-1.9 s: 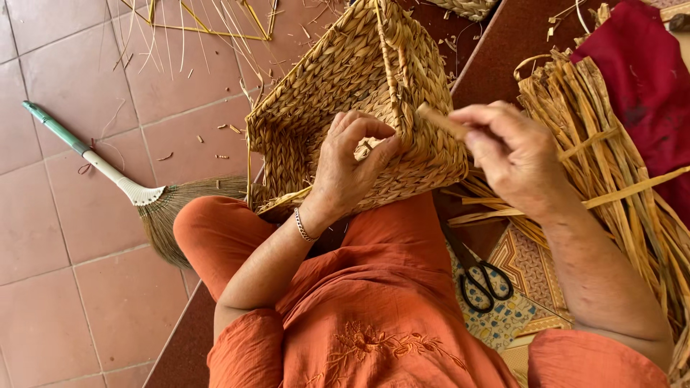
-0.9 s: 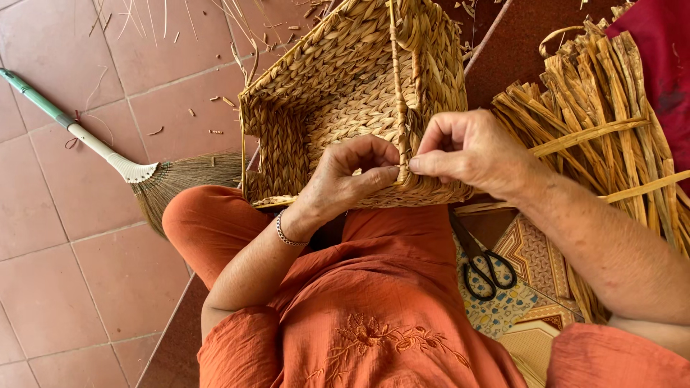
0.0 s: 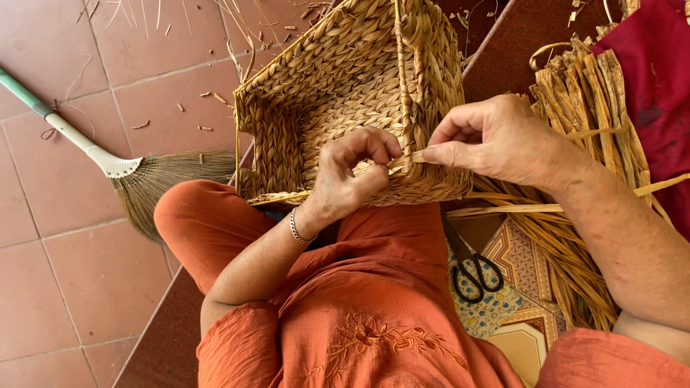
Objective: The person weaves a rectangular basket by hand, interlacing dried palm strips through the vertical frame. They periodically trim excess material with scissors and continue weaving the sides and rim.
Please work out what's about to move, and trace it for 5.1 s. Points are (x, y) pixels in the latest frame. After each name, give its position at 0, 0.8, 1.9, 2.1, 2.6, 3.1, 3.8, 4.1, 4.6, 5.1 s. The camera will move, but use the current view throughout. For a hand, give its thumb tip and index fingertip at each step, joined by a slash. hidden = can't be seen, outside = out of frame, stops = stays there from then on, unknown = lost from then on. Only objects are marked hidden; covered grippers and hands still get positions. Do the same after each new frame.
rectangular woven basket: (354, 111) (347, 110) (359, 83) (358, 76) (356, 85) (348, 88) (345, 86) (347, 86) (336, 92) (341, 94)
dried palm weaving strip: (408, 161) (434, 174) (418, 141) (399, 137) (300, 38) (311, 91) (225, 59) (255, 48) (259, 73) (270, 47)
left hand: (378, 170)/(381, 166) (412, 175)/(402, 158) (438, 98)/(445, 50) (432, 119)/(444, 55) (297, 27)/(318, 28) (249, 91)/(231, 73) (100, 80)/(92, 61) (74, 36)/(47, 8) (382, 14)/(395, 31) (422, 60)/(429, 56)
right hand: (429, 155)/(432, 151) (433, 199)/(451, 198) (401, 154)/(413, 133) (403, 162)/(413, 142) (452, 60)/(458, 45) (460, 51)/(463, 40) (466, 54)/(477, 46) (455, 57)/(475, 48) (447, 80)/(452, 73) (445, 87)/(454, 77)

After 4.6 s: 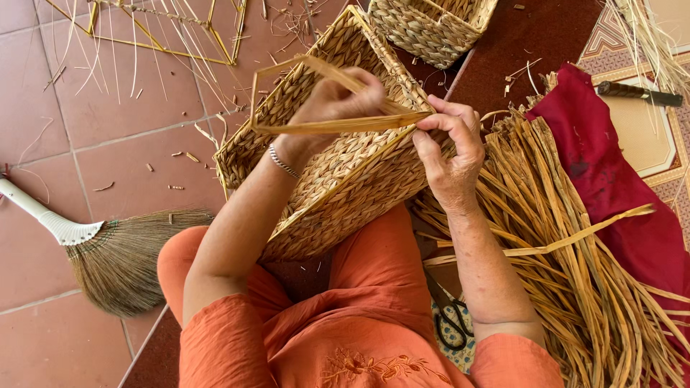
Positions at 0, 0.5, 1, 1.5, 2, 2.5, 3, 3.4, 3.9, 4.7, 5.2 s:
rectangular woven basket: (329, 140) (332, 142) (333, 142) (332, 140) (339, 137) (342, 128) (346, 131) (345, 132) (347, 130) (346, 131) (340, 135)
dried palm weaving strip: (264, 124) (274, 104) (281, 90) (275, 81) (294, 56) (421, 187) (422, 205) (409, 198) (430, 164) (344, 128) (277, 59)
left hand: (367, 81)/(377, 94) (398, 116)/(404, 113) (404, 124)/(408, 122) (402, 127)/(409, 118) (410, 116)/(410, 114) (407, 121)/(412, 106) (410, 125)/(414, 107) (419, 116)/(406, 116) (417, 118)/(408, 115) (362, 86)/(378, 91) (194, 14)/(189, 7)
right hand: (419, 132)/(423, 126) (418, 137)/(425, 129) (419, 140)/(432, 134) (422, 139)/(430, 131) (426, 153)/(435, 157) (456, 282)/(460, 284) (447, 295)/(452, 296) (427, 229)/(432, 207) (434, 181)/(435, 189) (424, 119)/(427, 95) (414, 140)/(430, 97)

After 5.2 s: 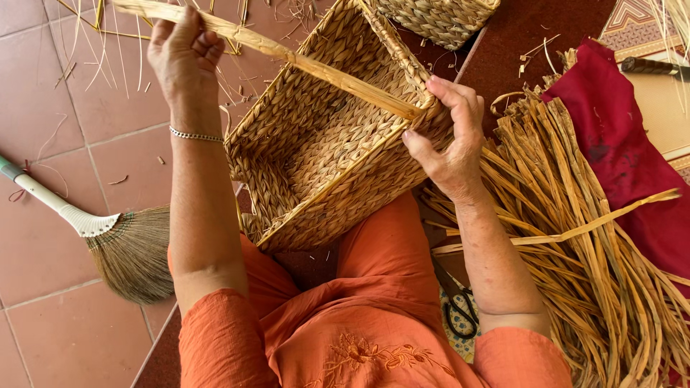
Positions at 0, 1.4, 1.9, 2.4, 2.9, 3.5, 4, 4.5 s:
dried palm weaving strip: (275, 52) (289, 88) (286, 78) (280, 76) (412, 179) (410, 189) (402, 161) (367, 173)
left hand: (188, 7)/outside (389, 128)/(385, 97) (398, 127)/(398, 100) (384, 98)/(392, 109) (393, 124)/(399, 115) (392, 129)/(391, 127) (394, 132)/(390, 131) (392, 131)/(390, 118)
right hand: (416, 132)/(432, 87) (411, 136)/(437, 89) (412, 135)/(442, 102) (405, 138)/(413, 139) (454, 252)/(457, 254) (428, 243)/(430, 217) (390, 187)/(402, 202) (378, 208)/(382, 197)

